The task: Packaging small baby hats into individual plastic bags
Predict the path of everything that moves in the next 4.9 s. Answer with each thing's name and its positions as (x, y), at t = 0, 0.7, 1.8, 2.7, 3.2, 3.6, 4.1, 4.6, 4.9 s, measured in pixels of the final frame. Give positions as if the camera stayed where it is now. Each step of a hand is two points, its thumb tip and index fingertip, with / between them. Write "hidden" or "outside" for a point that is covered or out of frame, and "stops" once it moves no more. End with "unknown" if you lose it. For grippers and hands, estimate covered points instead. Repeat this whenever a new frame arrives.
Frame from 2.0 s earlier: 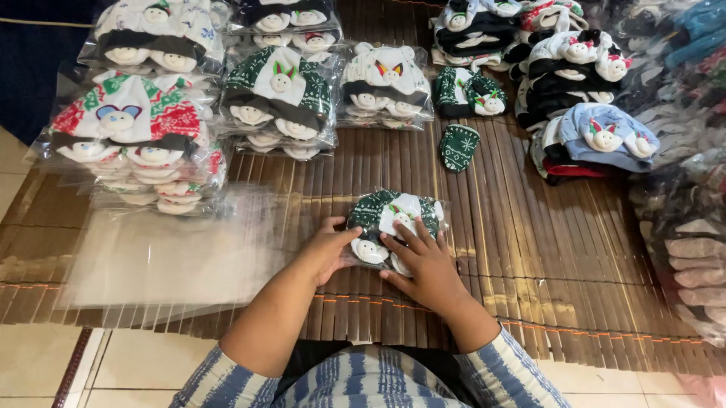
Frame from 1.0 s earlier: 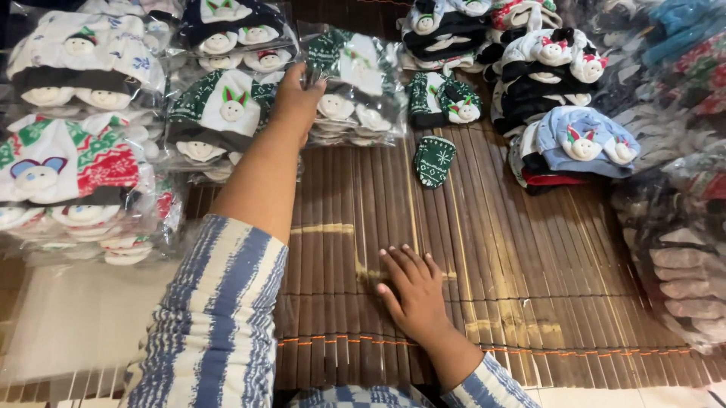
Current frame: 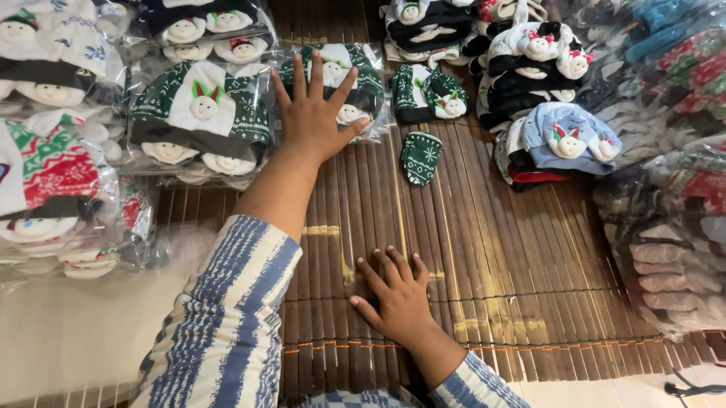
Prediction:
green and white bunny baby hat: (419, 91) (419, 91) (427, 97) (381, 208) (355, 244) (347, 260) (349, 249) stops
green patterned baby mitten: (447, 96) (447, 96) hidden hidden hidden (366, 267) stops
left hand: (367, 118)/(354, 67) (359, 235)/(354, 199) (357, 232)/(348, 206) (340, 224)/(335, 200) (300, 204)/(321, 200) (271, 181)/(307, 181) (281, 197)/(319, 199) (253, 283)/(236, 270) (199, 311)/(160, 289)
right hand: (351, 298)/(361, 258) (372, 267)/(380, 240) (418, 133)/(420, 110) (373, 244)/(375, 231) (327, 294)/(336, 266) (309, 316)/(308, 280) (275, 362)/(259, 349) (270, 373)/(262, 343) (274, 367)/(254, 335)

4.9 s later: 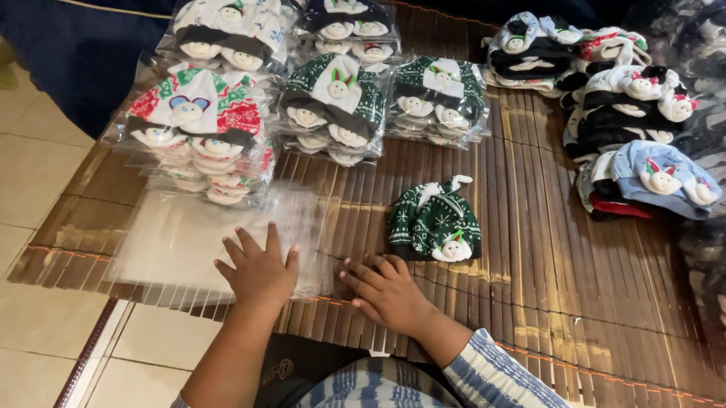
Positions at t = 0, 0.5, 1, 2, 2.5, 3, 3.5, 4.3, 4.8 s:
green patterned baby mitten: (453, 236) (449, 234) (448, 239) (489, 217) (496, 236) (494, 237) (493, 235) (514, 222) (527, 229)
green patterned baby mitten: (425, 230) (425, 230) (408, 225) (376, 215) (375, 218) (365, 234) (370, 221) (364, 217) (364, 217)
left hand: (295, 249)/(269, 224) (322, 252)/(298, 220) (417, 254)/(423, 231) (366, 221)/(356, 205) (362, 223)/(357, 206) (349, 225)/(362, 210) (358, 212)/(362, 191) (420, 242)/(425, 233) (435, 227)/(436, 223)
right hand: (353, 301)/(343, 270) (434, 242)/(448, 201) (431, 264)/(452, 209) (497, 231)/(514, 216) (504, 268)/(497, 235) (503, 266)/(494, 234) (497, 265)/(491, 232) (527, 239)/(524, 231) (537, 231)/(542, 230)

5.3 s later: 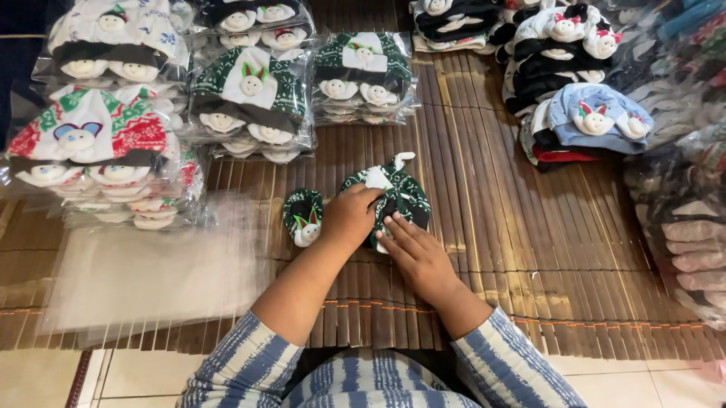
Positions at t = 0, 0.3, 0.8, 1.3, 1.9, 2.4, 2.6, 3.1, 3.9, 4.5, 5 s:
green patterned baby mitten: (391, 218) (388, 228) (402, 228) (414, 229) (415, 235) (417, 235) stops
green patterned baby mitten: (303, 216) (303, 216) (303, 216) (303, 216) (303, 216) (314, 216) (314, 209) (377, 226) (477, 208) (376, 226) (364, 241)
left hand: (375, 203)/(383, 194) (383, 199)/(386, 188) (397, 211)/(403, 200) (384, 219)/(399, 204) (359, 244)/(382, 205) (304, 210)/(285, 191) (308, 204)/(295, 196) (381, 218)/(364, 207) (369, 226)/(370, 216) (360, 205)/(355, 200) (358, 222)/(363, 213)
right hand: (392, 245)/(374, 233) (386, 249)/(373, 238) (410, 235)/(403, 222) (421, 234)/(413, 228) (429, 244)/(417, 226) (437, 241)/(424, 221) (438, 240)/(427, 223) (379, 259)/(371, 233) (486, 217)/(498, 203) (373, 252)/(358, 225) (372, 249)/(359, 232)

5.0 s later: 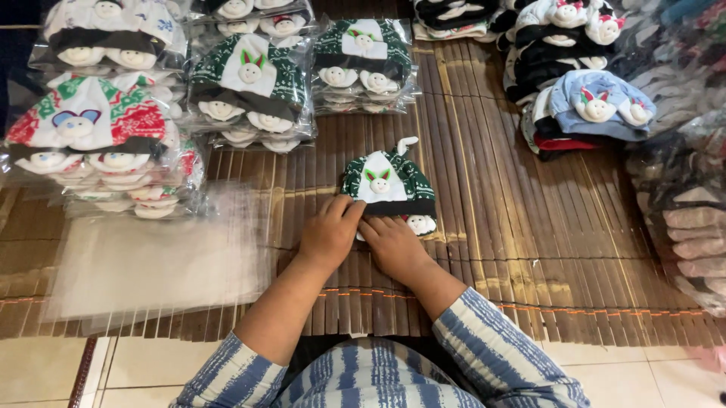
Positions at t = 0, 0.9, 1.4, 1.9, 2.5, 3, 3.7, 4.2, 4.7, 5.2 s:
green and white bunny baby hat: (385, 185) (388, 186) (388, 189) (390, 191) (393, 197) (391, 197) (389, 196) (388, 198) (390, 201) (385, 199)
green patterned baby mitten: (420, 223) (420, 223) (420, 223) (409, 231) hidden hidden hidden (415, 235) (414, 238) (403, 241)
green patterned baby mitten: (363, 231) (368, 236) (376, 234) (374, 240) (368, 243) (368, 243) (368, 243) (371, 244) (376, 247) (359, 239)
left hand: (357, 212)/(362, 203) (361, 223)/(362, 215) (357, 226)/(355, 207) (360, 228)/(366, 223) (360, 178)/(352, 183) (366, 154)/(360, 151) (358, 169)/(352, 140) (346, 214)/(340, 194) (358, 219)/(350, 200) (338, 204)/(343, 180)
right hand: (371, 239)/(358, 222) (378, 250)/(367, 235) (435, 223)/(427, 205) (427, 232)/(427, 219) (376, 249)/(372, 217) (377, 251)/(374, 221) (376, 250)/(371, 220) (435, 208)/(443, 205) (431, 212)/(441, 210) (427, 218)/(437, 208)

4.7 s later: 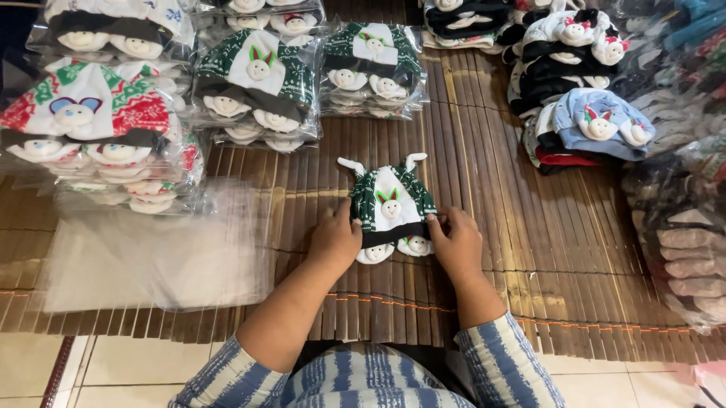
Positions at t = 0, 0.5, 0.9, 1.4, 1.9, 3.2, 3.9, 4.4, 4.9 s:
green and white bunny baby hat: (390, 205) (385, 203) (389, 202) (388, 202) (386, 204) (386, 202) (379, 201) (378, 197) (431, 193)
green patterned baby mitten: (415, 245) (403, 248) (401, 247) (401, 247) (401, 247) hidden hidden hidden hidden
green patterned baby mitten: (374, 252) (358, 243) (371, 243) (370, 244) (368, 245) hidden hidden hidden hidden
clear plastic bag: hidden hidden hidden hidden hidden hidden (144, 258) (151, 260) (302, 235)
left hand: (357, 222)/(349, 202) (337, 206)/(343, 181) (373, 213)/(374, 183) (379, 231)/(378, 195) (366, 217)/(353, 182) (381, 223)/(374, 197) (282, 234)/(248, 208) (270, 242)/(250, 227) (348, 246)/(335, 224)
right hand: (430, 218)/(439, 217) (425, 224)/(436, 215) (406, 214)/(406, 189) (380, 229)/(381, 197) (410, 216)/(411, 188) (385, 221)/(406, 198) (374, 234)/(390, 203) (377, 229)/(392, 198) (434, 212)/(456, 186)

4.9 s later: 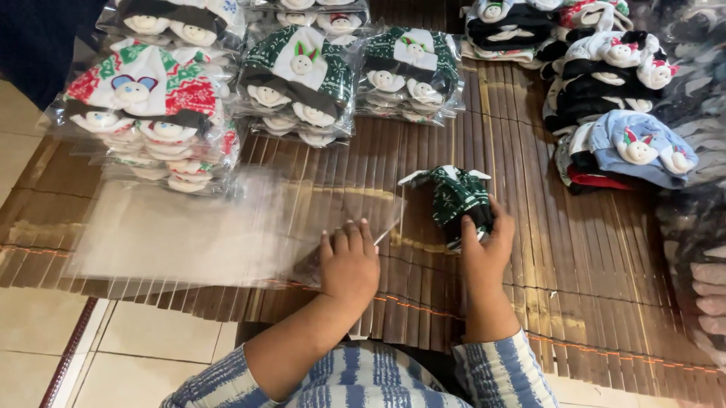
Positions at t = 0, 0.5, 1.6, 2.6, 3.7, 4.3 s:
green and white bunny baby hat: (462, 201) (496, 205) (487, 200) (487, 200) (448, 264) (451, 232)
clear plastic bag: (335, 227) (393, 199) (398, 189) (397, 185) (407, 179) (406, 178)
left hand: (375, 244)/(364, 221) (403, 268)/(422, 245) (389, 248)/(402, 246) (374, 254)/(391, 248) (398, 222)/(393, 221) (415, 234)/(418, 223)
right hand: (463, 220)/(489, 196) (497, 222)/(524, 201) (486, 224)/(510, 201) (478, 227)/(508, 200) (478, 289)/(474, 254) (460, 263)/(471, 231)

